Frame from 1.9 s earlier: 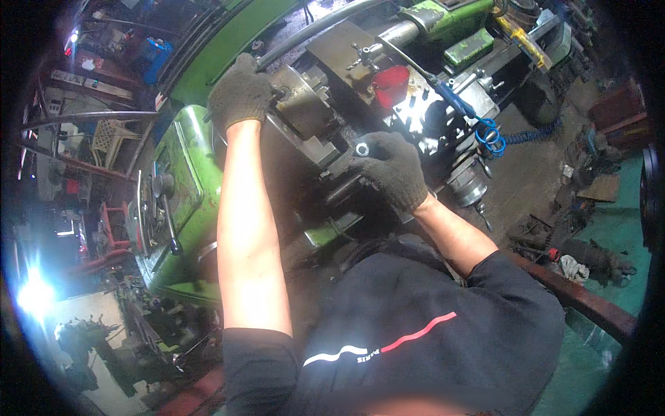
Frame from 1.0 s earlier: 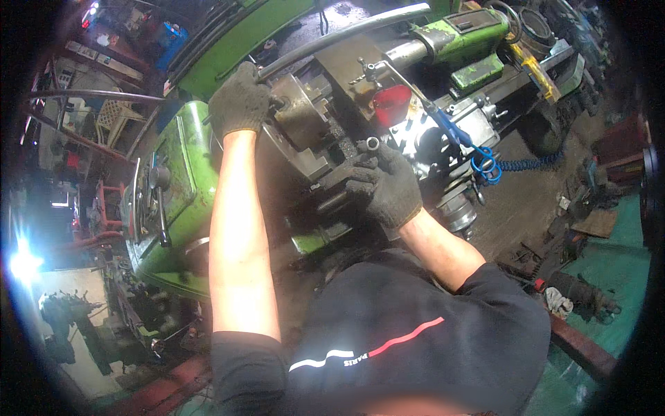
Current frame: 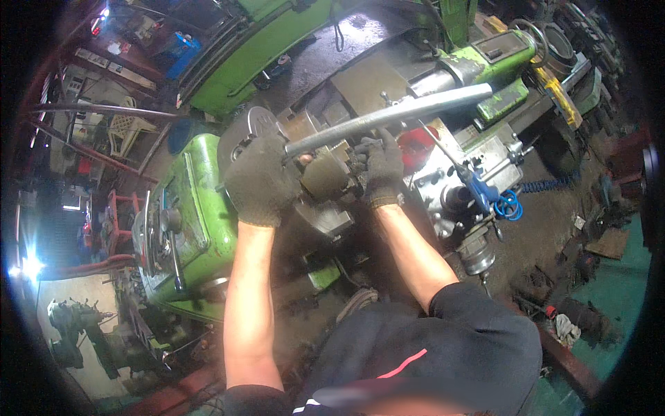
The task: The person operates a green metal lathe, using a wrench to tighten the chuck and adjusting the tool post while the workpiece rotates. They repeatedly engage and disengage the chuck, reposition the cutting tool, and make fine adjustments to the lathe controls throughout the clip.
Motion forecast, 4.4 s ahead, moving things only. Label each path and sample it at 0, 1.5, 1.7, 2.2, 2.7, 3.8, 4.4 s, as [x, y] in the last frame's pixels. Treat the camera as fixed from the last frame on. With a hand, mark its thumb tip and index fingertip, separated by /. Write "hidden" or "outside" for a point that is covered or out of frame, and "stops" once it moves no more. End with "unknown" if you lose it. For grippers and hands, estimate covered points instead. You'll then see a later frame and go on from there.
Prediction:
long steel extension pipe: [379, 116] [332, 53] [332, 53] [334, 54] [277, 70] [373, 87] [342, 86]
T-handle chuck key: [299, 172] [284, 139] [284, 139] [284, 140] [284, 136] [293, 152] [230, 120]
left hand: [306, 154]/[281, 145] [277, 105]/[258, 114] [277, 103]/[259, 113] [273, 107]/[264, 109] [286, 101]/[276, 63] [289, 132]/[266, 110] [295, 108]/[294, 101]
right hand: [369, 142]/[369, 129] [355, 136]/[352, 126] [355, 137]/[352, 128] [353, 142]/[351, 133] [350, 136]/[349, 131] [356, 134]/[352, 128] [403, 69]/[415, 37]

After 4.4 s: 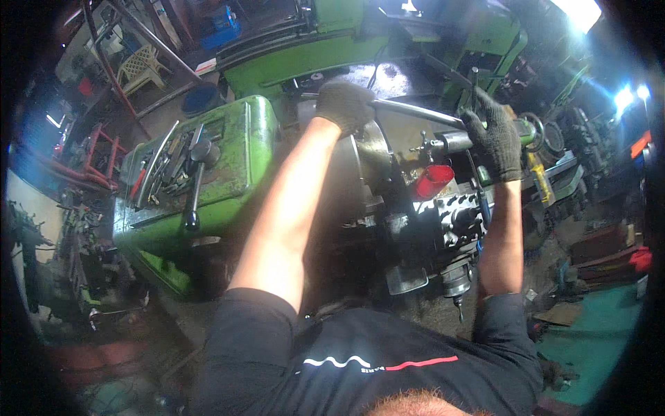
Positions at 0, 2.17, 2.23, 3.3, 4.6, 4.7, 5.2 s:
long steel extension pipe: [421, 112] [372, 81] [369, 82] [411, 93] [429, 118] [427, 131] [413, 143]
T-handle chuck key: [310, 96] hidden hidden [358, 104] [311, 91] [316, 85] [358, 121]
left hand: [371, 112]/[368, 108] [362, 112]/[336, 108] [361, 112]/[336, 106] [349, 110]/[332, 111] [358, 103]/[357, 101] [367, 104]/[370, 103] [372, 99]/[379, 97]
right hand: [470, 118]/[481, 103] [394, 83]/[389, 61] [381, 85]/[376, 62] [449, 92]/[458, 82] [471, 139]/[479, 136] [474, 169]/[477, 155] [448, 210]/[453, 176]

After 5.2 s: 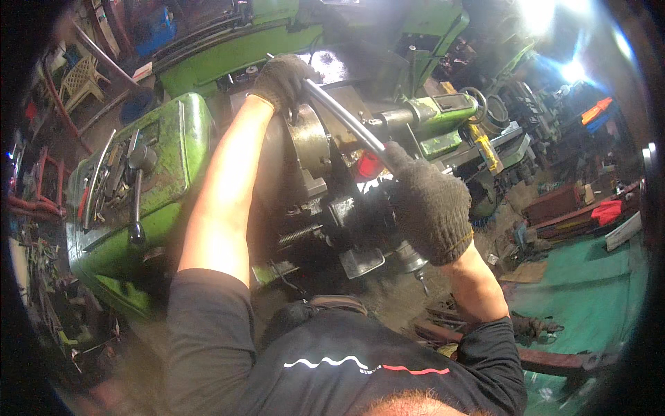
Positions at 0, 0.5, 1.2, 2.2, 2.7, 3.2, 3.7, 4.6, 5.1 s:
long steel extension pipe: [351, 122] [333, 129] [352, 103] [242, 70] [256, 90] [256, 102] [305, 103] [308, 98] [307, 89]
T-handle chuck key: [294, 107] [286, 112] [291, 101] [317, 116] hidden hidden hidden hidden hidden
small metal sleeve workpiece: hidden hidden hidden hidden hidden [332, 161] [346, 152] [325, 142] [323, 142]
left hand: [307, 83]/[315, 81] [303, 85]/[299, 87] [305, 85]/[294, 75] [329, 96]/[303, 85] [312, 99]/[305, 84] [319, 107]/[310, 99] [312, 105]/[296, 100] [311, 103]/[300, 96] [314, 94]/[296, 96]
right hand: [394, 184]/[394, 149] [385, 204]/[374, 158] [404, 138]/[408, 140] [345, 133]/[342, 132] [320, 141]/[319, 140] [346, 152]/[339, 152] [339, 151]/[340, 148] [339, 138]/[341, 135] [334, 140]/[333, 134]

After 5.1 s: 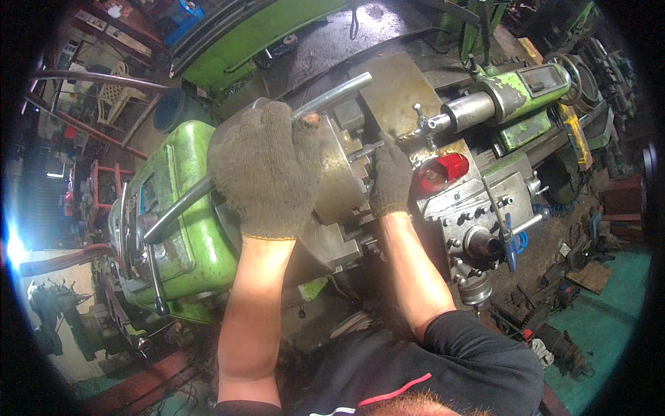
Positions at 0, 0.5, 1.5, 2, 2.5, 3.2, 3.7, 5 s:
long steel extension pipe: [299, 112] [298, 109] [200, 190] [354, 101] [398, 102] [453, 171] [419, 191] [331, 63]
T-handle chuck key: hidden hidden hidden [215, 130] [223, 111] [291, 68] [279, 62] hidden
left hand: [313, 119]/[285, 130] [308, 118]/[286, 122] [295, 111]/[276, 118] [314, 118]/[289, 102] [304, 107]/[296, 101] [355, 109]/[359, 96] [339, 105]/[341, 92] [310, 118]/[279, 103]
right hand: [380, 146]/[380, 134] [375, 151]/[371, 141] [371, 148]/[369, 137] [440, 52]/[451, 13] [474, 137]/[495, 124] [466, 234]/[516, 235] [425, 275]/[479, 286] [330, 74]/[327, 36]

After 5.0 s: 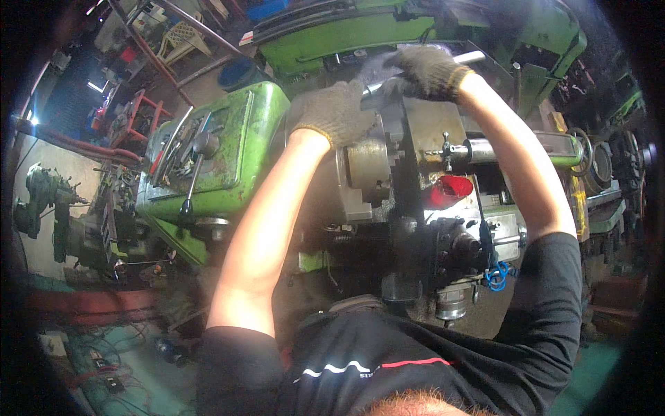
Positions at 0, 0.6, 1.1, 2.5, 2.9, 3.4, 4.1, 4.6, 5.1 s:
long steel extension pipe: [395, 81] [420, 80] [419, 72] [429, 68] [266, 147] [235, 293] hidden hidden hidden
T-handle chuck key: hidden [364, 97] [354, 96] [357, 101] [261, 184] [270, 286] hidden hidden hidden
left hand: [370, 111]/[351, 94] [355, 107]/[344, 102] [340, 98]/[323, 97] [370, 89]/[362, 72] [237, 173]/[240, 159] [275, 287]/[274, 284] [254, 260]/[249, 259] [172, 189]/[162, 185] [198, 183]/[184, 187]
right hand: [392, 88]/[397, 62] [462, 80]/[473, 66] [449, 75]/[475, 65] [496, 304]/[507, 296] [424, 389]/[430, 389] [495, 334]/[501, 329] [522, 207]/[537, 194] [493, 213]/[496, 203] [499, 211]/[501, 201]

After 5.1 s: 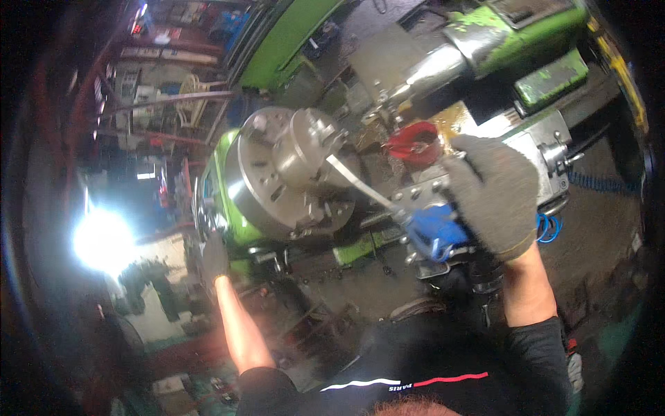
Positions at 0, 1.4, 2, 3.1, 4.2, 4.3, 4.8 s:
red-handled brush: hidden hidden hidden [425, 134] [432, 124] [437, 123] [469, 90]
left hand: [217, 232]/[215, 236] [337, 259]/[341, 245] [389, 157]/[384, 139] [366, 183]/[369, 175] [242, 206]/[233, 201] [242, 204]/[232, 198] [237, 192]/[227, 185]
right hand: [453, 163]/[458, 144] [486, 113]/[511, 110] [488, 95]/[490, 94] [441, 134]/[434, 119] [458, 101]/[456, 101] [460, 101]/[457, 101] [496, 84]/[491, 75]

